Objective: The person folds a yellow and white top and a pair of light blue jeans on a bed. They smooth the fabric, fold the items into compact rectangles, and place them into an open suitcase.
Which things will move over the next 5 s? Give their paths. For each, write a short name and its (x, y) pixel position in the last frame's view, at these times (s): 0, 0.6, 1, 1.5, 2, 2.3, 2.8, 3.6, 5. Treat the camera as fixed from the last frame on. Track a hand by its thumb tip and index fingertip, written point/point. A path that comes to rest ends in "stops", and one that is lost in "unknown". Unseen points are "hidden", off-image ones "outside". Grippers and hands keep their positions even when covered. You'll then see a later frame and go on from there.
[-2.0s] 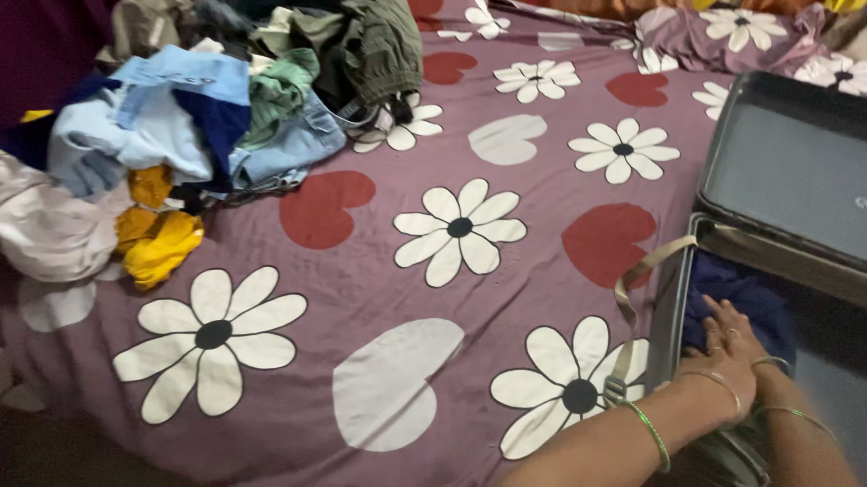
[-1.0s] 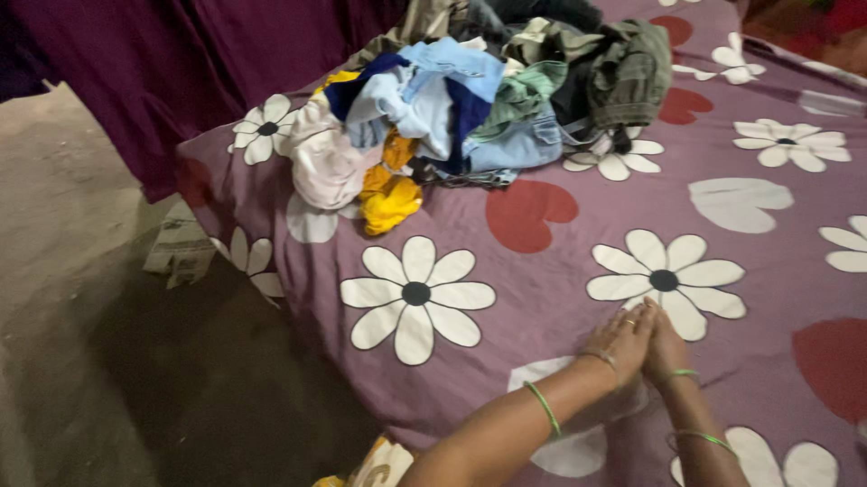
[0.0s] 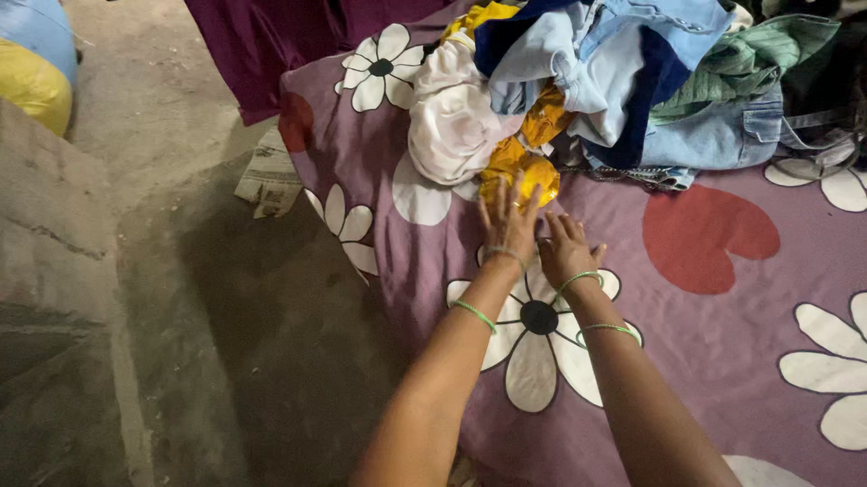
yellow and white top: (477, 135) (481, 168) (543, 267) (725, 471) outside (723, 482) outside outside outside
left hand: (531, 218)/(537, 186) (578, 284)/(583, 279) (752, 483)/(743, 463) outside outside (756, 459)/(786, 447) outside outside outside
right hand: (541, 243)/(551, 214) (589, 266)/(588, 251) (724, 417)/(721, 391) outside outside outside outside outside outside

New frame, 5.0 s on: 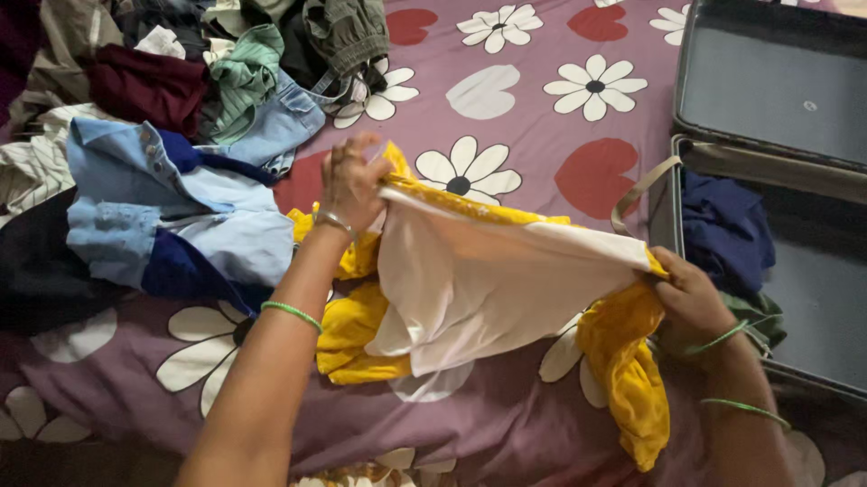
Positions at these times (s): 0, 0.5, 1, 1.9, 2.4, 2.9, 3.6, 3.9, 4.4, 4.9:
yellow and white top: (488, 281) (460, 307) (552, 22) (502, 229) (494, 291) (483, 269) (497, 281) (495, 288) (484, 280) (476, 276)
left hand: (384, 190)/(389, 169) (416, 233)/(443, 217) (431, 29)/(433, 12) (366, 290)/(371, 276) (383, 350)/(394, 324) (487, 356)/(490, 316) (393, 228)/(379, 219) (358, 209)/(348, 206) (346, 226)/(340, 212) (447, 390)/(455, 382)
right hand: (648, 282)/(629, 262) (541, 277)/(541, 279) outside (585, 343)/(576, 324) (585, 431)/(573, 409) (526, 322)/(529, 292) (576, 322)/(589, 300) (577, 323)/(589, 300) (574, 325)/(583, 300) (507, 409)/(493, 383)

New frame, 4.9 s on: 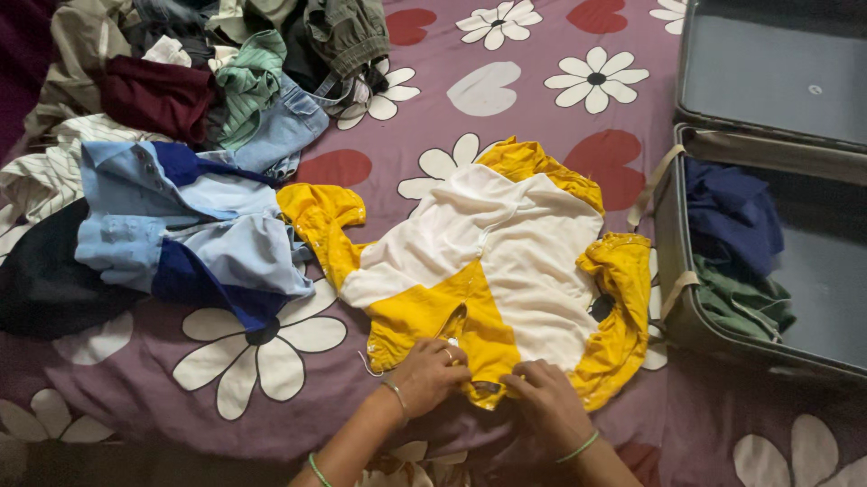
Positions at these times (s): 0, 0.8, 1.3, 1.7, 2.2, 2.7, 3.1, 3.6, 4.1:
yellow and white top: (485, 273) (492, 281) (484, 274) (483, 277) (491, 273) (494, 272) stops
left hand: (459, 387)/(467, 379) (556, 432)/(558, 390) (550, 436)/(548, 377) (548, 434)/(546, 391) (544, 429)/(550, 400) (536, 398)/(534, 366) (536, 393)/(532, 350) (492, 283)/(483, 245) (490, 280)/(479, 245)
right hand: (520, 405)/(505, 379) (605, 284)/(622, 266) (579, 228)/(584, 218) (606, 229)/(615, 221) (624, 223)/(624, 212) (516, 323)/(508, 294) (597, 306)/(618, 281) (496, 261)/(496, 237) (569, 184)/(570, 169)

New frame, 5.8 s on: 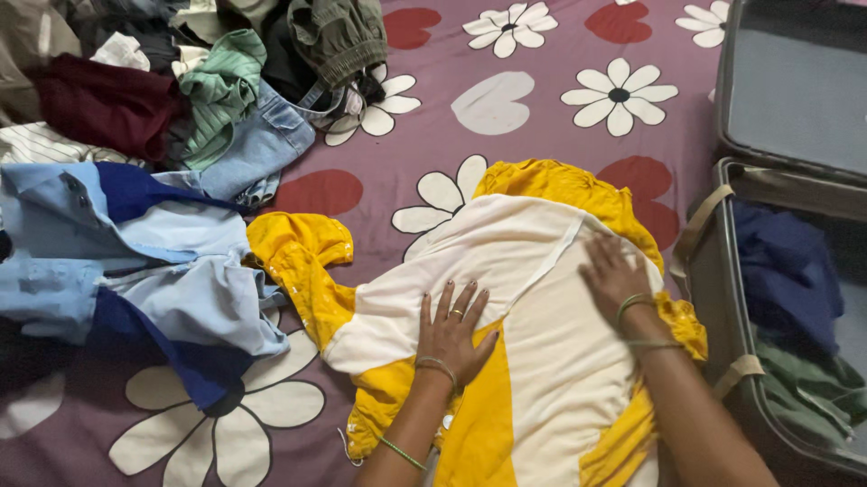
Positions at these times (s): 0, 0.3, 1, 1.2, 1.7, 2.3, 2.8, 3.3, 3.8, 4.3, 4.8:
yellow and white top: (501, 318) (506, 313) (517, 317) (520, 321) (505, 310) (496, 315) (503, 310) (512, 312) (523, 312) stops
left hand: (496, 332)/(485, 287) (498, 328)/(488, 283) (553, 480)/(526, 407) outside/(533, 425) outside outside/(502, 479) outside/(566, 430) outside/(563, 444) outside/(571, 437) (341, 283)/(309, 273) (339, 248)/(329, 245)
right hand: (581, 268)/(587, 238) (528, 321)/(530, 288) (543, 407)/(546, 366) (568, 377)/(572, 349) (656, 303)/(665, 296) (605, 223)/(614, 202) (551, 298)/(570, 266) (558, 296)/(579, 266) (563, 301)/(583, 270) stops

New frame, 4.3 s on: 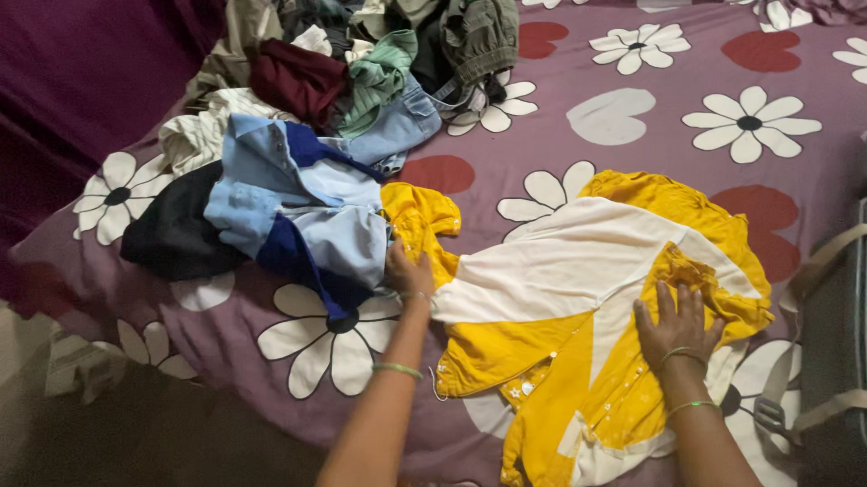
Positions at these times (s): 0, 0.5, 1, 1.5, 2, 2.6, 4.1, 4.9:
left hand: (425, 253)/(400, 239) (428, 223)/(419, 220) (576, 286)/(574, 262) (502, 332)/(499, 307) (474, 366)/(491, 349) (526, 341)/(521, 296) (543, 395)/(539, 342) (574, 471)/(585, 459)
right hand: (638, 307)/(664, 282) (638, 308)/(663, 284) (639, 309)/(664, 286) (606, 283)/(624, 271) (603, 200)/(603, 197) (513, 260)/(513, 233) (639, 291)/(645, 276) (714, 309)/(729, 309)

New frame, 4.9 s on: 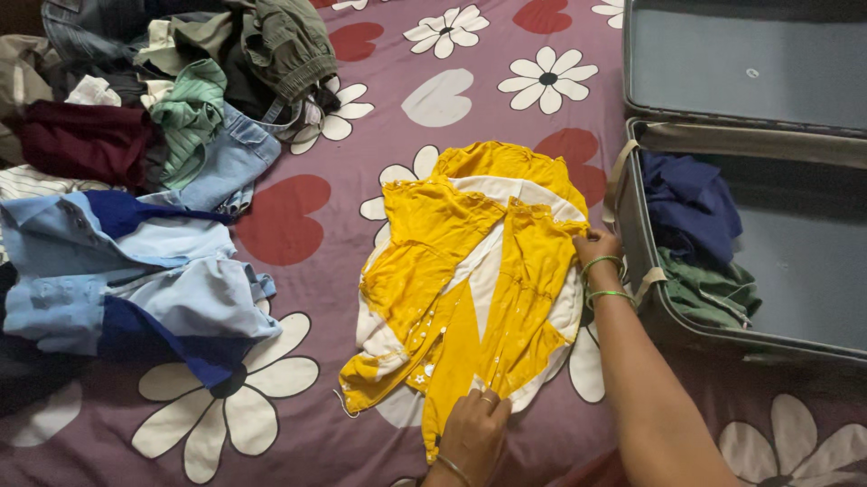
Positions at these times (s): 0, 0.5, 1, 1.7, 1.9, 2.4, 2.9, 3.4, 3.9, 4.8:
yellow and white top: (471, 284) (469, 278) (446, 280) (440, 262) (440, 267) (446, 260) (449, 259) (449, 259) (455, 272) (454, 267)
left hand: (501, 422)/(506, 407) (489, 404)/(489, 395) (430, 382)/(422, 368) (486, 391)/(466, 339) (482, 396)/(463, 343) (483, 394)/(465, 340) (486, 391)/(467, 337) (486, 399)/(468, 345) (372, 346)/(359, 321) (386, 338)/(387, 309)
right hand: (575, 238)/(585, 234) (565, 211)/(571, 202) (504, 203)/(507, 191) (471, 312)/(460, 279) (481, 270)/(483, 236) (515, 201)/(540, 180) (518, 196)/(541, 176) (519, 196)/(542, 179) (436, 182)/(416, 172) (451, 183)/(445, 177)

